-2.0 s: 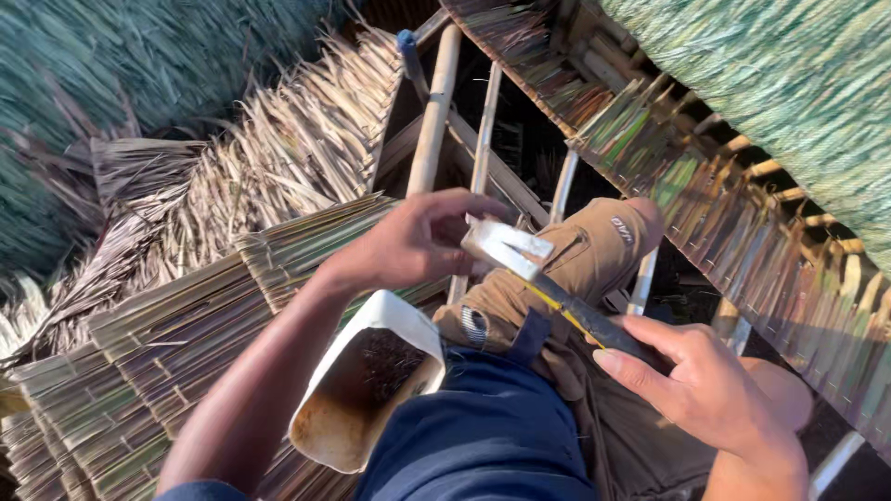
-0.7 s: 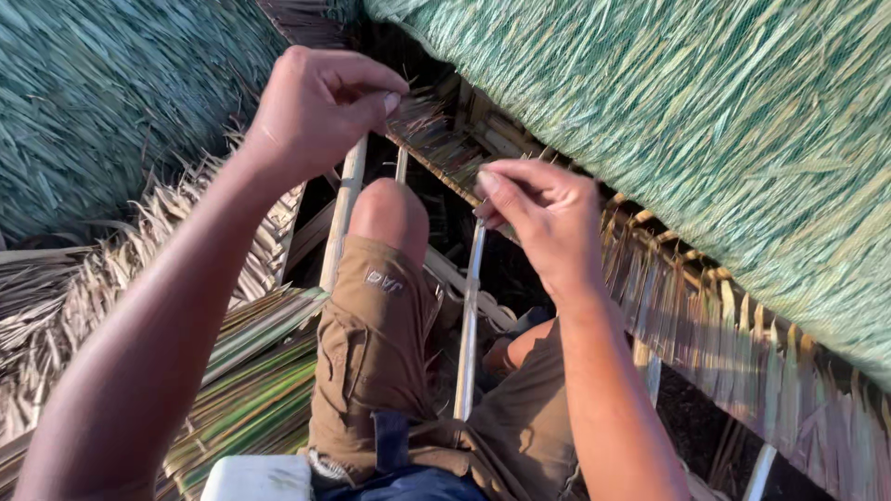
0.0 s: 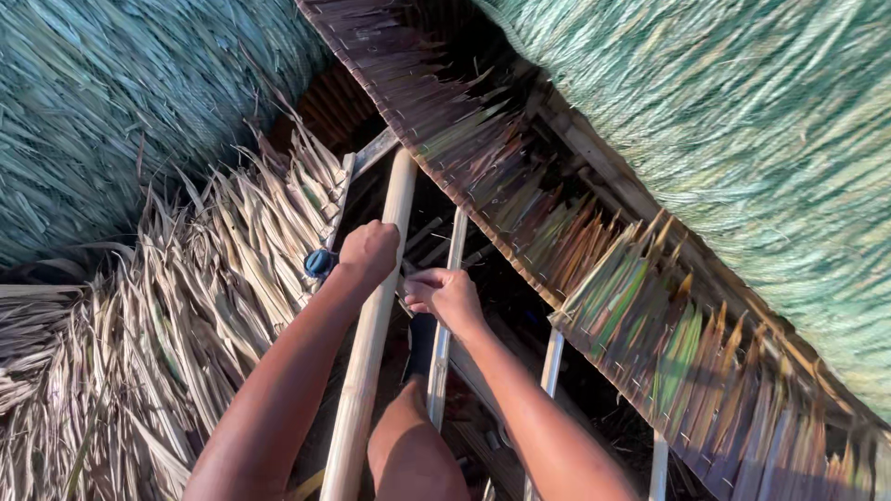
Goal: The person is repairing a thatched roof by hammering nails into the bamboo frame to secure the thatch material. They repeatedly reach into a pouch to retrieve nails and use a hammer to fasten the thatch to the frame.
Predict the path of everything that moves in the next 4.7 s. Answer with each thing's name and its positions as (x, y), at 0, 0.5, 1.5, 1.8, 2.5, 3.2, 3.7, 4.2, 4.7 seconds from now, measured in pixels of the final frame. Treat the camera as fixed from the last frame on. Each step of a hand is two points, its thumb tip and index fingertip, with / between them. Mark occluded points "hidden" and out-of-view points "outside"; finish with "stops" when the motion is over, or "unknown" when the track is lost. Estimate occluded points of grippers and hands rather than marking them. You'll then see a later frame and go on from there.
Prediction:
machete with blue handle: (323, 266) (324, 262) (468, 172) (476, 217) (453, 219) (455, 221) (444, 233) (448, 245) (449, 247)
left hand: (382, 249)/(385, 249) (330, 282)/(330, 268) (463, 236)/(448, 228) (434, 196)/(434, 197) (434, 160)/(428, 156) (436, 164)/(431, 159) (431, 158)/(424, 154) (441, 152)/(436, 147) (423, 154)/(422, 145)
right hand: (408, 280)/(405, 279) (447, 269)/(446, 270) (448, 215)/(455, 222) (475, 262)/(497, 252) (449, 254)/(465, 253) (445, 255)/(449, 265) (435, 265)/(452, 269) (447, 268)/(464, 269) (445, 272)/(453, 282)

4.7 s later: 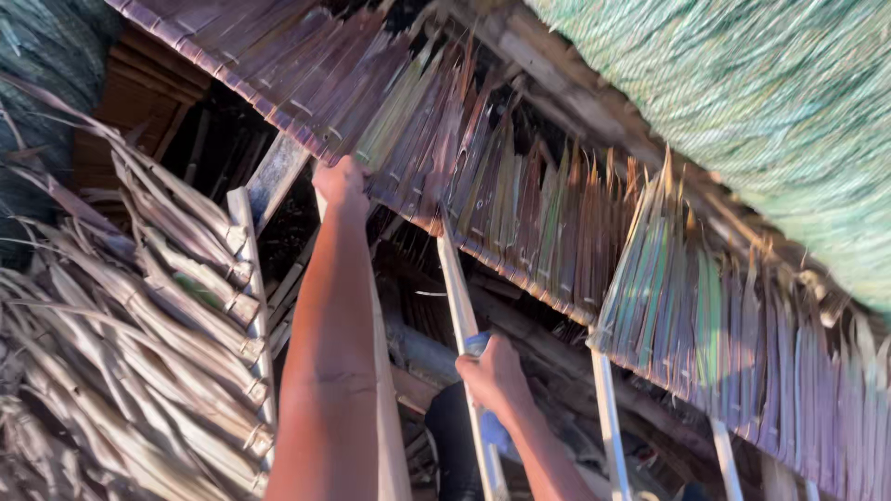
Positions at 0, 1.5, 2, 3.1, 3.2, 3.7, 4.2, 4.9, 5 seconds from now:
machete with blue handle: (469, 323) (478, 302) (475, 311) (417, 377) (396, 400) (324, 417) (317, 404) (313, 481) (312, 496)
purple-brown palm thatch panel piece: (285, 70) (419, 60) (239, 73) (193, 178) (187, 222) (1, 296) outside hidden hidden
left hand: (360, 146)/(353, 130) (415, 150)/(407, 134) (357, 171)/(344, 156) (335, 192)/(335, 188) (337, 217)/(340, 214) (323, 254)/(321, 257) (315, 264)/(317, 265) (472, 338)/(473, 327) (625, 406)/(619, 390)
right hand: (465, 346)/(477, 353) (473, 338)/(482, 333) (471, 334)/(487, 324) (495, 465)/(467, 384) (484, 463)/(443, 396) (343, 432)/(340, 422) (333, 473)/(339, 467) outside outside

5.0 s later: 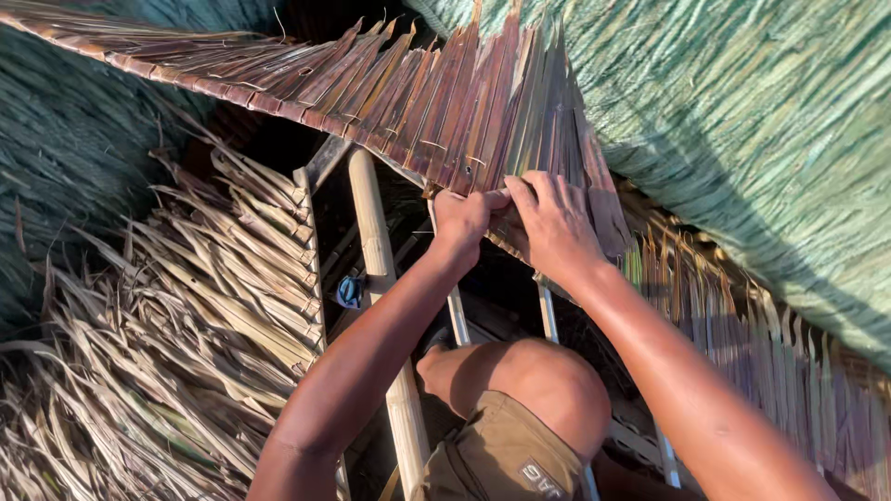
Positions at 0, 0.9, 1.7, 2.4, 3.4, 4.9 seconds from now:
claw hammer with yellow and black handle: hidden outside outside outside (607, 171) (600, 291)
purple-brown palm thatch panel piece: (376, 97) (459, 283) (406, 318) (410, 320) (520, 110) (476, 150)
left hand: (503, 193)/(502, 189) outside outside outside (574, 145)/(562, 151) (509, 231)/(507, 236)
right hand: (520, 222)/(512, 180) (587, 400)/(572, 380) (553, 422)/(535, 385) (554, 421)/(531, 386) (612, 245)/(611, 227) (571, 313)/(576, 325)

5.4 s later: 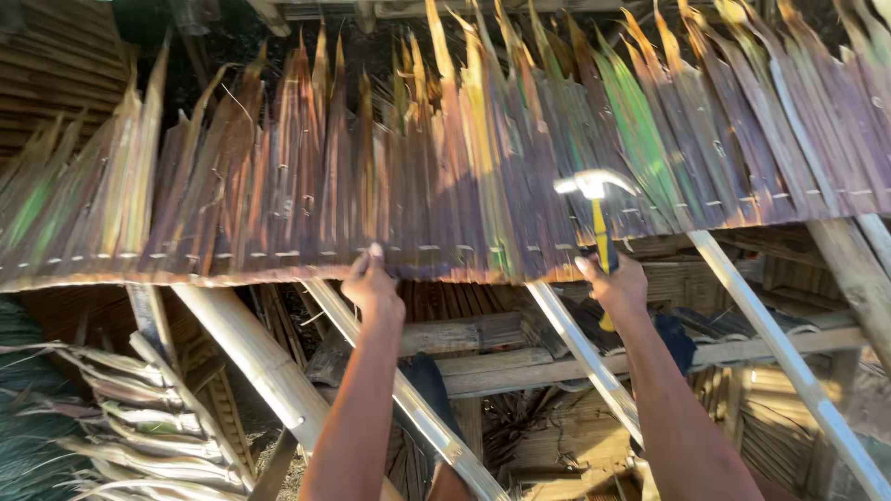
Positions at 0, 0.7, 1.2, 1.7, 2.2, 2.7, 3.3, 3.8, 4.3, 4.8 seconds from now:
claw hammer with yellow and black handle: (603, 237) (551, 212) (552, 214) (596, 237) (561, 299) (575, 309) (560, 285) (548, 280) (603, 296) (565, 310)
purple-brown palm thatch panel piece: (251, 188) (250, 214) (265, 200) (282, 212) (263, 204) stops
left hand: (375, 249)/(373, 246) (343, 256)/(346, 255) (421, 270)/(420, 271) (511, 242)/(512, 237) (519, 252)/(521, 246) (516, 249)/(520, 245) (478, 258)/(498, 233) (484, 263)/(497, 240) (484, 266)/(500, 244) (479, 257)/(495, 236)
right hand: (578, 261)/(589, 264) (536, 235)/(553, 229) (537, 236)/(553, 232) (579, 261)/(591, 258) (561, 334)/(557, 344) (565, 334)/(555, 340) (558, 311)/(556, 329) (545, 312)/(546, 322) (580, 333)/(563, 336) (543, 330)/(541, 333)

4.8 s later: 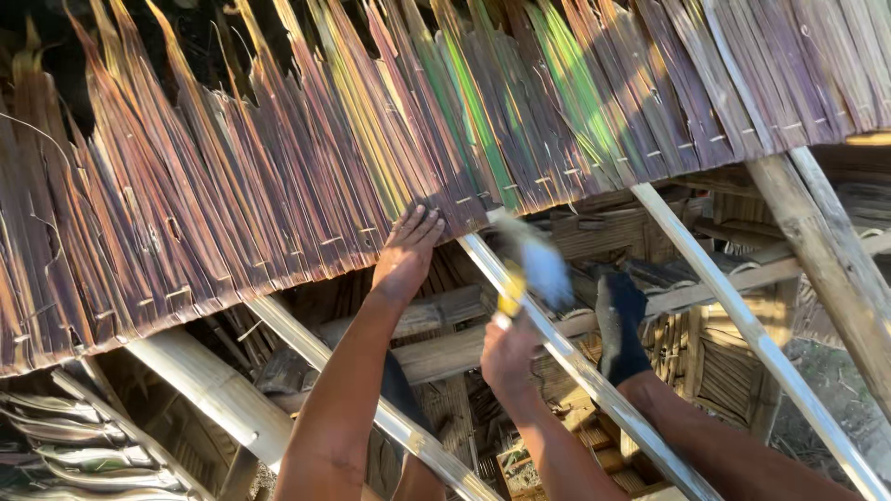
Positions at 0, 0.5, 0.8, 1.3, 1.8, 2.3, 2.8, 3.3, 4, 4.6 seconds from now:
claw hammer with yellow and black handle: (514, 292) (496, 290) (522, 348) outside outside outside (416, 396) (352, 294) (328, 304) (277, 319)
purple-brown palm thatch panel piece: (195, 202) (195, 202) (195, 202) (195, 202) (195, 202) (195, 202) (195, 202) (58, 256) (62, 283) (62, 283)
left hand: (425, 246)/(438, 222) (420, 253)/(443, 220) (422, 273)/(421, 251) outside outside outside (254, 353)/(243, 344) (186, 282)/(183, 278) (244, 300)/(244, 293) (244, 292)/(243, 286)
right hand: (493, 316)/(493, 318) (485, 308)/(487, 315) (515, 386)/(522, 383) outside outside outside (440, 436)/(445, 445) (359, 313)/(376, 326) (345, 327)/(363, 325) (292, 350)/(308, 343)

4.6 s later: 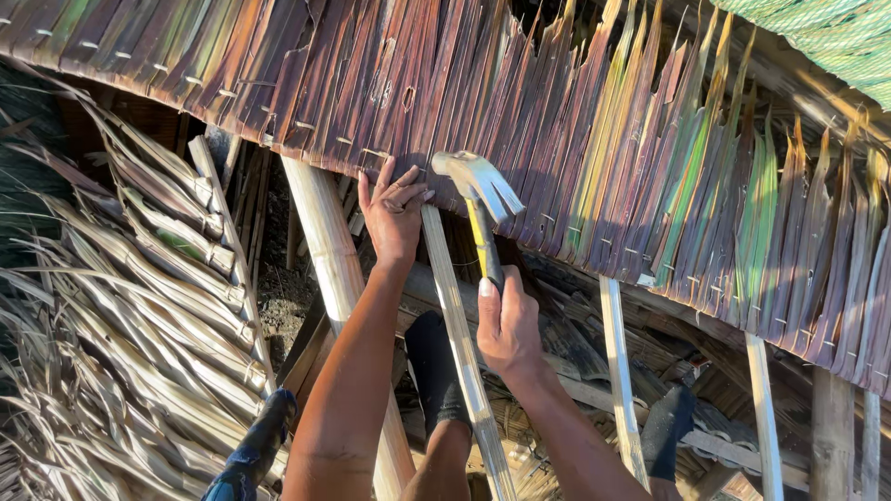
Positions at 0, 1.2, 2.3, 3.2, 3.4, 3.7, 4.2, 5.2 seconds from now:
claw hammer with yellow and black handle: (484, 246) (542, 287) (485, 261) (503, 245) (608, 307) outside outside outside
left hand: (426, 197)/(429, 192) (473, 205)/(476, 205) (459, 199)/(452, 238) (456, 202)/(442, 225) (510, 245)/(475, 214) outside outside outside
right hand: (485, 280)/(488, 283) (540, 312)/(529, 327) (486, 280)/(493, 281) (508, 275)/(518, 287) (606, 364)/(606, 365) outside outside outside

